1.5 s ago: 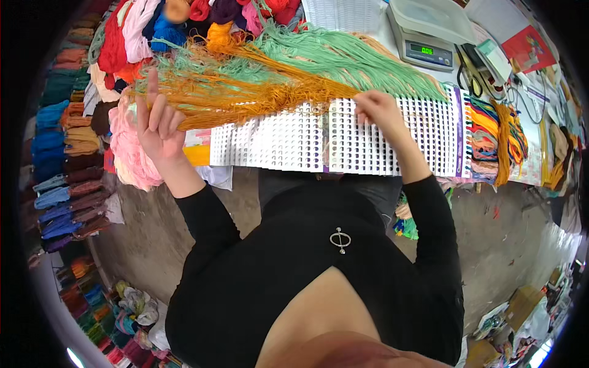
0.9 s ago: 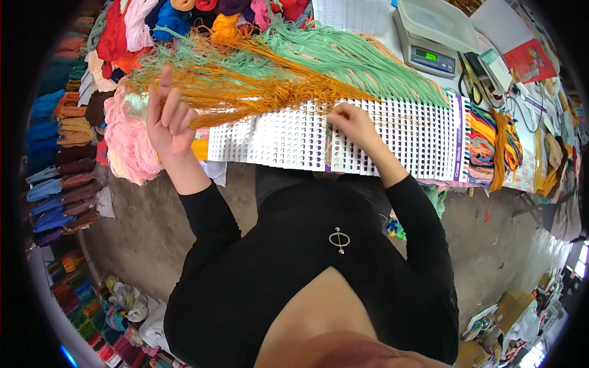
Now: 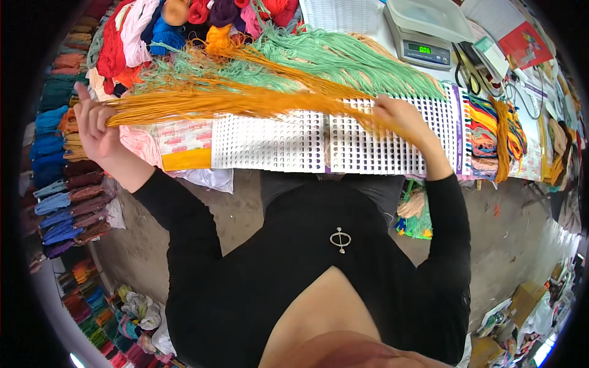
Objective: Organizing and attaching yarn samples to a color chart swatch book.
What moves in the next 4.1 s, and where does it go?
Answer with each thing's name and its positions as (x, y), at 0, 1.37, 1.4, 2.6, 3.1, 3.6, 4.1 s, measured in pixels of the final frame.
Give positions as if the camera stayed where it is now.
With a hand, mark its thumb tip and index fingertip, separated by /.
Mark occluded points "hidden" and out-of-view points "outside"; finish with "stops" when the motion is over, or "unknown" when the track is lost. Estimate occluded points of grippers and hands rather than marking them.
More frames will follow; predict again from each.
orange yarn bundle: (244, 103) (267, 108) (266, 108) (244, 104) (250, 105) (236, 105) (255, 109)
left hand: (76, 104)/(82, 82) (380, 108)/(387, 112) (373, 106)/(375, 118) (285, 98)/(284, 98) (310, 109)/(307, 106) (166, 81)/(171, 82) (246, 74)/(259, 74)
right hand: (376, 110)/(381, 109) (502, 71)/(494, 74) (517, 76)/(513, 79) (383, 108)/(379, 111) (394, 109)/(389, 112) (417, 106)/(413, 108) (384, 89)/(377, 90)

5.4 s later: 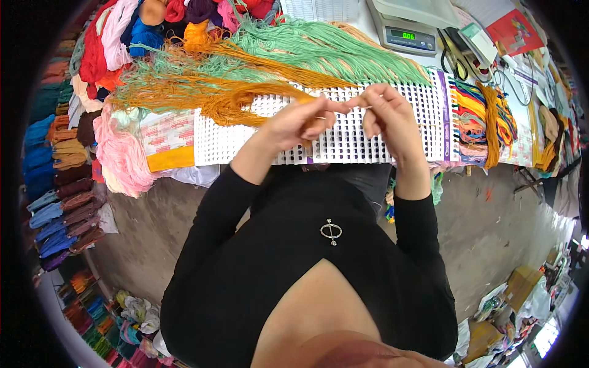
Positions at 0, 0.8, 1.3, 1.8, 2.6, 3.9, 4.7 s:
orange yarn bundle: (232, 101) (239, 100) (241, 98) (201, 106) (245, 94) (239, 92) (245, 89)
left hand: (324, 96)/(345, 111) (321, 78)/(355, 85) (316, 74)/(344, 82) (122, 121)/(125, 109) (366, 88)/(369, 91) (224, 41)/(231, 39) (326, 49)/(325, 39)
right hand: (372, 92)/(365, 96) (382, 104)/(375, 103) (352, 114)/(347, 119) (554, 177)/(553, 170) (378, 85)/(375, 89) (375, 87)/(372, 90) (369, 93)/(376, 88)

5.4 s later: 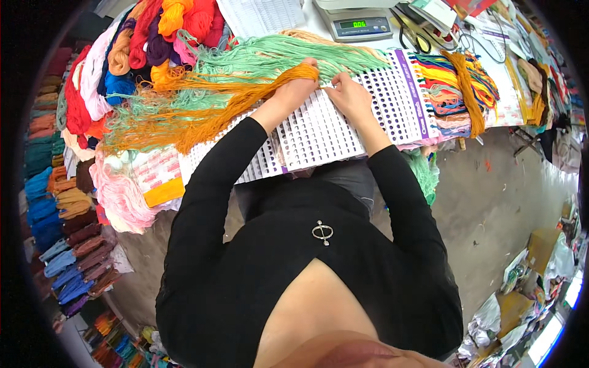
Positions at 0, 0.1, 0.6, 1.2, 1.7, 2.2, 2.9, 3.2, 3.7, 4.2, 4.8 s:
orange yarn bundle: (232, 109) (232, 108) (218, 118) (216, 130) (215, 132) (221, 116) (224, 113) (223, 114) (223, 113) (224, 117) (219, 113)
left hand: (316, 75)/(316, 67) (314, 73)/(314, 65) (301, 66)/(314, 65) (295, 72)/(323, 75) (294, 77)/(320, 80) (147, 140)/(155, 137) (324, 83)/(334, 90) (335, 82)/(338, 88) (340, 98)/(338, 105) (216, 75)/(226, 72) (288, 80)/(316, 80)
right hand: (329, 89)/(337, 84) (329, 89)/(338, 84) (322, 85)/(322, 81) (316, 90)/(312, 95) (315, 91)/(312, 97) (505, 96)/(503, 100) (341, 82)/(341, 86) (339, 81)/(340, 85) (339, 83)/(339, 88) (336, 82)/(332, 83) (317, 96)/(312, 104)

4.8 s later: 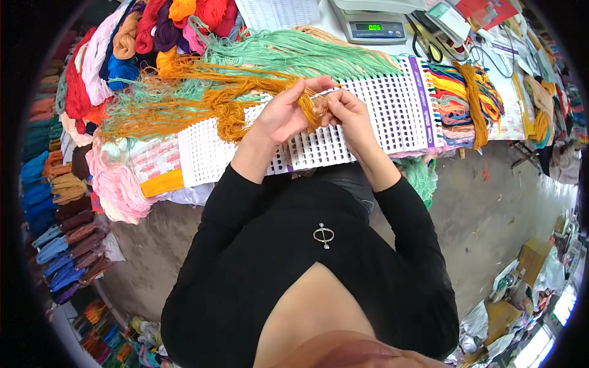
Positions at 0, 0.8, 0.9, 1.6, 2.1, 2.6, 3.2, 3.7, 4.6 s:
orange yarn bundle: (228, 106) (239, 115) (240, 108) (251, 102) (246, 104) (246, 109) (243, 106) (252, 107) (244, 104)
left hand: (303, 78)/(331, 81) (207, 80)/(227, 66) (307, 76)/(326, 81) (342, 75)/(343, 80) (319, 77)/(318, 84) (237, 67)/(252, 66) (304, 75)/(331, 79) (175, 115)/(180, 115) (357, 83)/(361, 86)
right hand: (330, 97)/(325, 105) (456, 82)/(458, 73) (376, 81)/(375, 80) (358, 83)/(359, 87) (357, 85)/(355, 91) (349, 87)/(345, 87) (334, 95)/(329, 101) (492, 85)/(488, 81) (365, 79)/(364, 84)

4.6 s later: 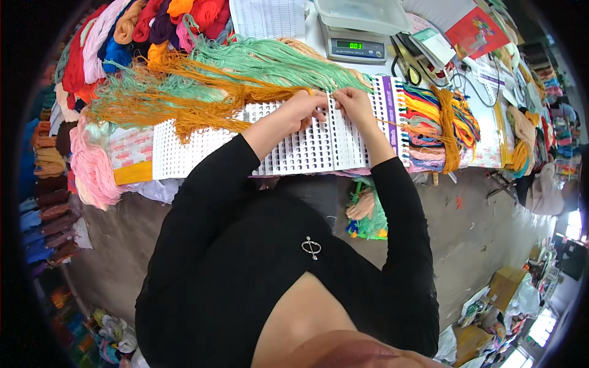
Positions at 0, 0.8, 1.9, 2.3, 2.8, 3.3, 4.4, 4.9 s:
orange yarn bundle: (216, 106) (206, 115) (194, 106) (199, 102) (212, 102) (207, 101) (205, 104) (218, 104)
left hand: (327, 97)/(330, 101) (330, 102)/(331, 102) (222, 73)/(242, 72) (228, 65)/(259, 65) (289, 82)/(320, 88) (266, 75)/(298, 76) (278, 82)/(294, 87) (333, 97)/(334, 98)
right hand: (336, 94)/(336, 99) (335, 96)/(334, 100) (428, 219)/(367, 264) (436, 209)/(389, 261) (298, 108)/(297, 110) (316, 100)/(311, 111) (371, 94)/(369, 93) (340, 97)/(340, 100)

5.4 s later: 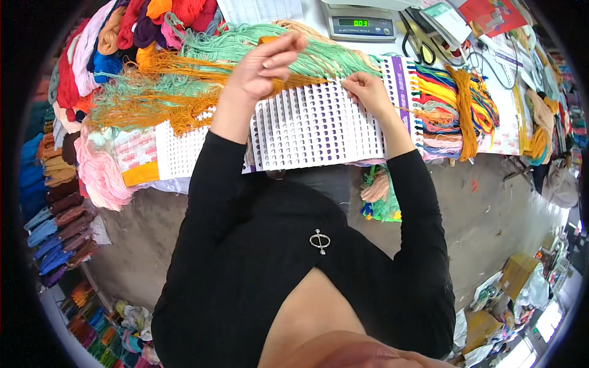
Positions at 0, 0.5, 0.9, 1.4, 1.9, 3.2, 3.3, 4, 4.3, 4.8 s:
orange yarn bundle: (195, 109) (212, 96) (212, 95) (215, 95) (212, 98) (227, 97) (230, 96) (248, 87) (211, 103) (226, 98)
left hand: (297, 39)/(311, 41) (190, 56)/(195, 54) (303, 74)/(327, 80) (305, 70)/(335, 77) (278, 63)/(307, 71) (346, 80)/(348, 82) (342, 78)/(344, 82) (253, 51)/(256, 54) (205, 60)/(217, 55) (308, 63)/(336, 69)
right hand: (344, 83)/(346, 87) (343, 81)/(339, 88) (311, 98)/(307, 99) (326, 93)/(321, 99) (334, 100)/(330, 107) (352, 78)/(353, 82) (352, 79)/(352, 83) (351, 83)/(350, 87) (356, 77)/(350, 79) (333, 87)/(328, 95)

